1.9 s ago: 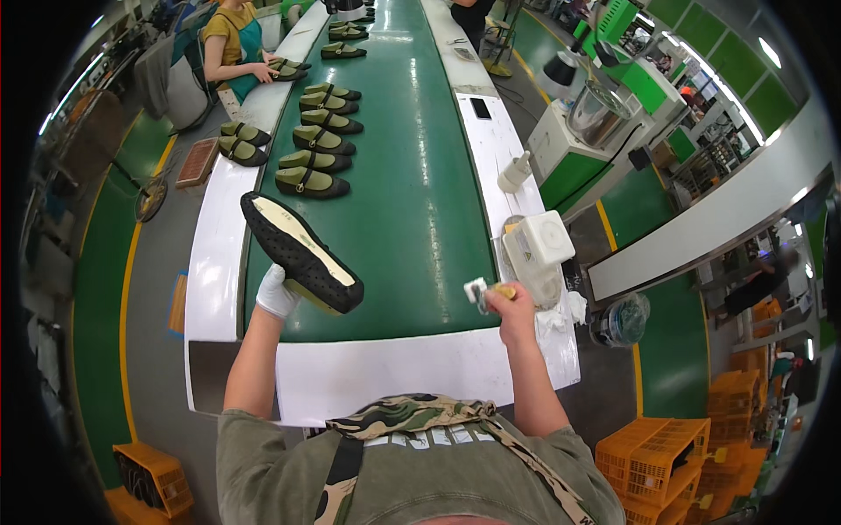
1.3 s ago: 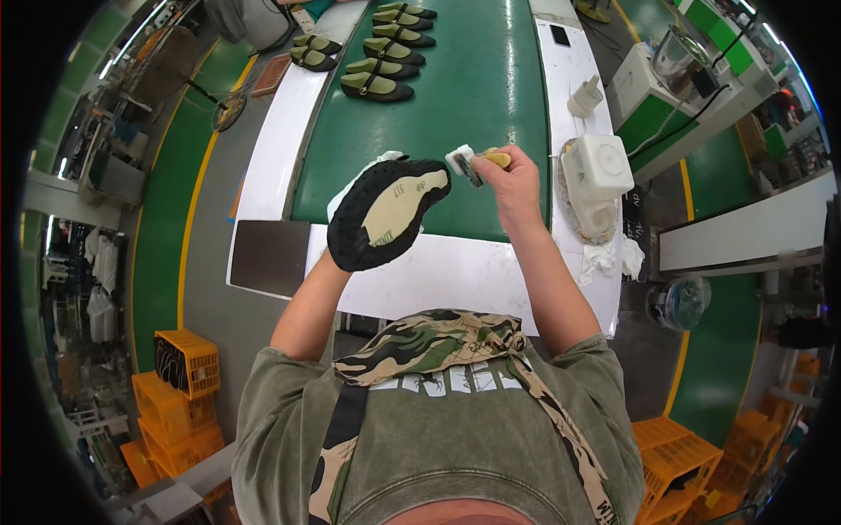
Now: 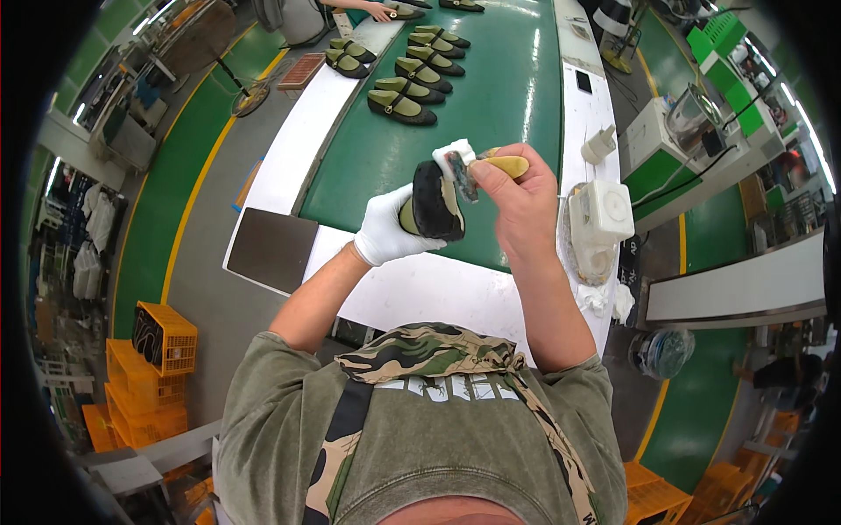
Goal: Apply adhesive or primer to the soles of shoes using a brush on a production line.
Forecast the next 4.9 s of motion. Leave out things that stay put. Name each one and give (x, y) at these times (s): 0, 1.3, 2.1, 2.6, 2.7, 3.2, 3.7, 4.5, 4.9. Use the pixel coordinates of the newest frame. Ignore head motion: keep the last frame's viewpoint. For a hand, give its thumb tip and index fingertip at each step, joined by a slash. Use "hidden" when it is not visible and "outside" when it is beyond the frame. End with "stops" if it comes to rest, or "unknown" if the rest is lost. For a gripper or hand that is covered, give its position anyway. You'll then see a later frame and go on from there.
yellow-handled brush with white pad: (476, 168) (452, 219) (467, 246) (478, 283) (474, 287) (433, 291) (357, 271) (255, 345) (268, 344)
black dotted shoe on green last: (434, 201) (418, 225) (423, 226) (419, 238) (416, 242) (392, 272) (247, 367) outside outside
left hand: (441, 242)/(436, 193) (403, 221)/(429, 210) (407, 209)/(430, 211) (402, 224)/(424, 220) (400, 230)/(420, 225) (373, 270)/(390, 246) (240, 377)/(243, 353) outside outside
right hand: (478, 163)/(489, 161) (453, 227)/(468, 215) (469, 260)/(485, 251) (482, 300)/(494, 282) (480, 298)/(491, 280) (443, 299)/(449, 284) (361, 270)/(364, 260) (251, 341)/(251, 332) (267, 343)/(264, 333)

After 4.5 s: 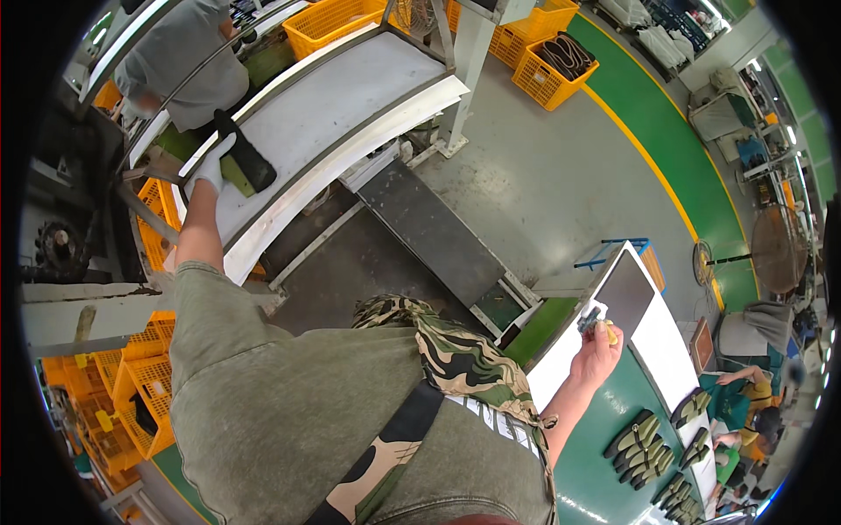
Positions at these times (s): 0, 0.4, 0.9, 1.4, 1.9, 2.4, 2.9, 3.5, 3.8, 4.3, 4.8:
yellow-handled brush with white pad: (597, 323) (593, 346) (550, 471) (477, 519) (446, 510) (439, 504) (457, 519) (446, 517) (448, 517) (454, 513) (466, 512)
black dotted shoe on green last: (242, 155) (230, 169) hidden hidden hidden hidden hidden hidden hidden hidden hidden
left hand: (232, 136)/(237, 137) (225, 142)/(228, 142) (415, 95)/(414, 83) (508, 389)/(518, 384) (526, 407)/(520, 405) (527, 407)/(521, 406) (526, 390)/(520, 388) (529, 389)/(524, 386) (531, 387)/(526, 382) (532, 393)/(533, 385) (528, 406)/(523, 402)
right hand: (603, 325)/(609, 328) (596, 348)/(603, 348) (554, 476)/(550, 477) (477, 523)/(473, 523) (444, 514)/(439, 512) (437, 507)/(433, 506) (454, 524)/(451, 520) (445, 521)/(440, 519) (446, 520)/(442, 518) (451, 518)/(447, 516) (464, 517)/(460, 515)

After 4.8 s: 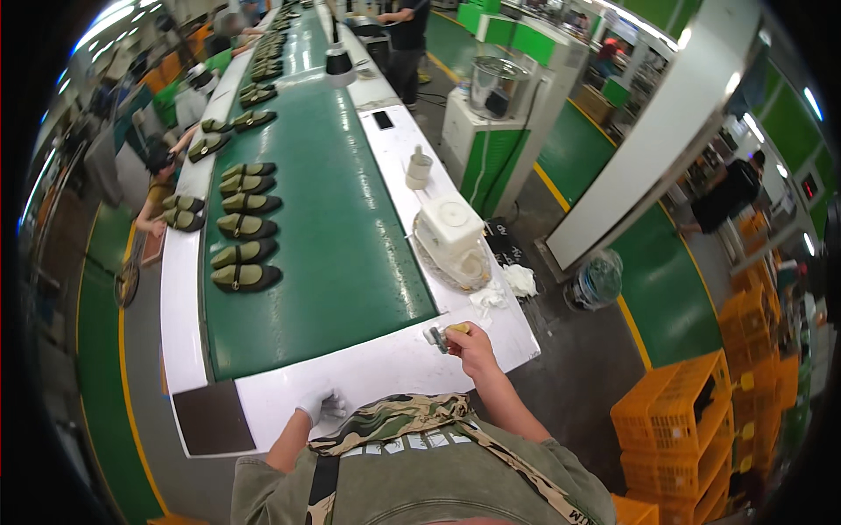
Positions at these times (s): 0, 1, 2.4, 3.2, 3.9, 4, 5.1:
yellow-handled brush with white pad: (443, 335) (434, 326) (470, 265) (491, 273) (477, 288) (472, 291) (385, 295)
black dotted shoe on green last: (246, 277) (246, 277) (246, 277) (246, 277) (241, 291) (241, 291) (248, 315)
left hand: (330, 388)/(333, 396) (334, 386)/(338, 395) (333, 402)/(331, 402) (332, 396)/(334, 398) (248, 315)/(242, 291) (246, 309)/(242, 285) (249, 320)/(259, 310)
right hand: (447, 331)/(451, 331) (439, 322)/(440, 321) (476, 268)/(476, 265) (494, 271)/(499, 269) (484, 283)/(488, 283) (478, 287)/(482, 286) (385, 290)/(391, 289)

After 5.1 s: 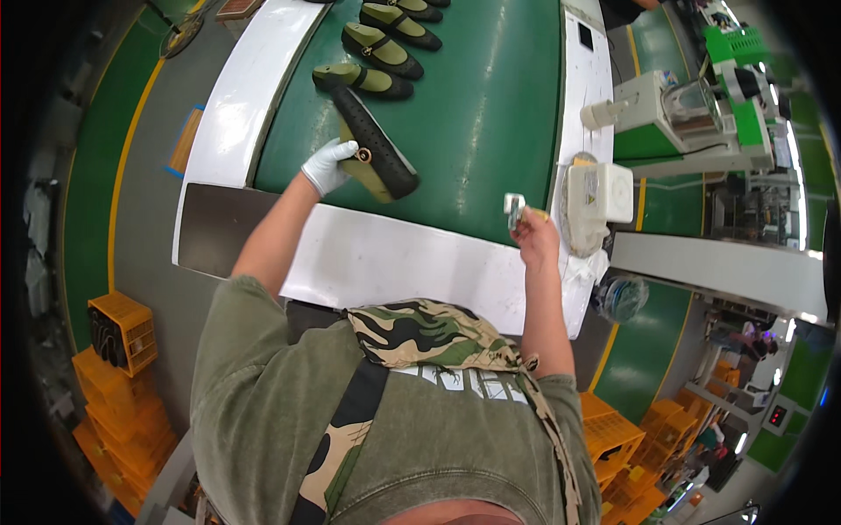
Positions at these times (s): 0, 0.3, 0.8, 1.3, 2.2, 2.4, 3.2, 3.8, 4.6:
yellow-handled brush with white pad: (519, 211) (500, 182) (503, 200) (524, 265) (530, 239) (512, 276) (427, 404) (349, 425) (338, 369)
black dotted shoe on green last: (373, 147) (405, 192) (436, 271) (463, 281) (476, 312) (464, 317) (352, 396) (309, 453) outside
left hand: (357, 146)/(369, 137) (426, 227)/(421, 170) (422, 238)/(439, 208) (473, 277)/(469, 239) (478, 337)/(478, 293) (467, 342)/(468, 287) (325, 414)/(327, 374) (287, 460)/(276, 419) outside
right hand: (524, 208)/(528, 210) (505, 185)/(515, 183) (506, 202)/(515, 195) (530, 265)/(539, 251) (530, 240)/(547, 229) (515, 275)/(532, 263) (438, 403)/(439, 390) (354, 425)/(350, 415) (340, 369)/(333, 357)

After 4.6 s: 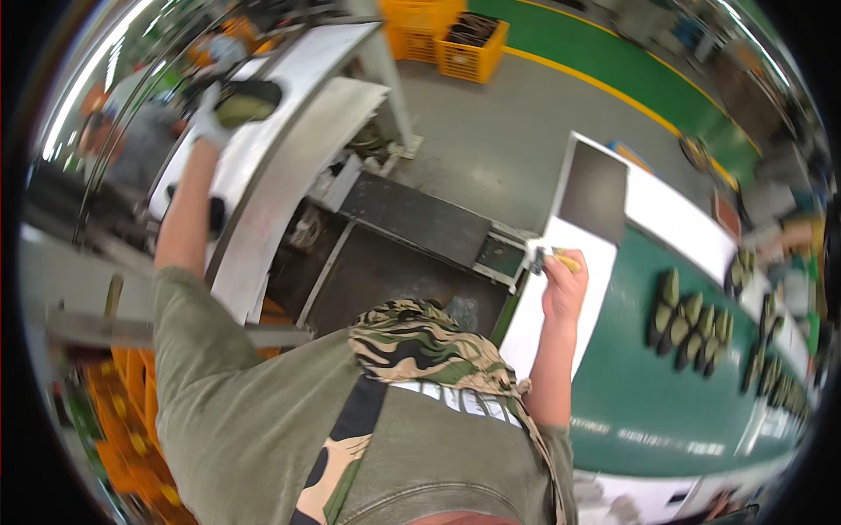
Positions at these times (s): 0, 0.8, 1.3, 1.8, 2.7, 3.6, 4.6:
yellow-handled brush with white pad: (545, 257) (609, 375) (573, 447) (592, 440) (660, 393) (670, 398) (563, 337)
black dotted shoe on green last: (236, 101) hidden hidden hidden hidden (211, 143) (211, 143)
black dotted shoe on green last: (662, 307) (662, 307) (654, 310) (663, 313) (634, 353) (590, 375) (547, 254)
left hand: (218, 86)/(232, 85) (531, 114)/(536, 102) (646, 298)/(664, 313) (656, 315)/(660, 312) (623, 371)/(656, 374) (562, 391)/(594, 381) (536, 248)/(560, 247)
right hand: (547, 259)/(559, 257) (613, 377)/(615, 380) (574, 450)/(570, 456) (594, 444)/(590, 449) (666, 396)/(664, 401) (671, 403)/(675, 410) (562, 344)/(579, 343)

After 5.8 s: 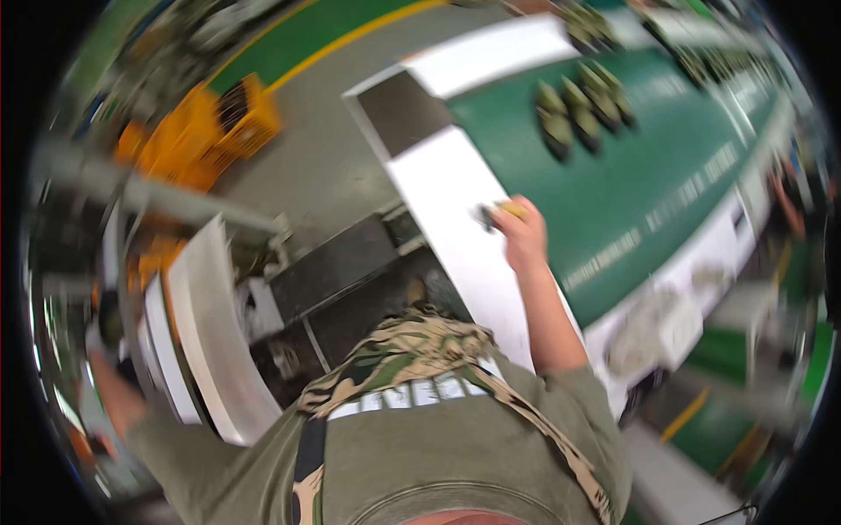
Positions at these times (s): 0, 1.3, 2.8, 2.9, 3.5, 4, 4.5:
yellow-handled brush with white pad: (497, 213) (575, 344) (629, 242) (623, 239) (622, 242) (622, 191) (537, 141)
black dotted shoe on green last: (552, 119) (557, 130) (559, 206) (555, 209) (574, 228) (537, 237) (469, 230)
left hand: (99, 312)/(109, 309) (536, 119)/(563, 120) (573, 227)/(603, 204) (567, 231)/(596, 207) (564, 258)/(595, 212) (522, 260)/(552, 231) (454, 218)/(501, 207)
right hand: (496, 213)/(501, 207) (575, 342)/(576, 350) (632, 241)/(639, 249) (627, 238)/(635, 244) (626, 240)/(635, 244) (623, 196)/(638, 203) (535, 150)/(556, 151)

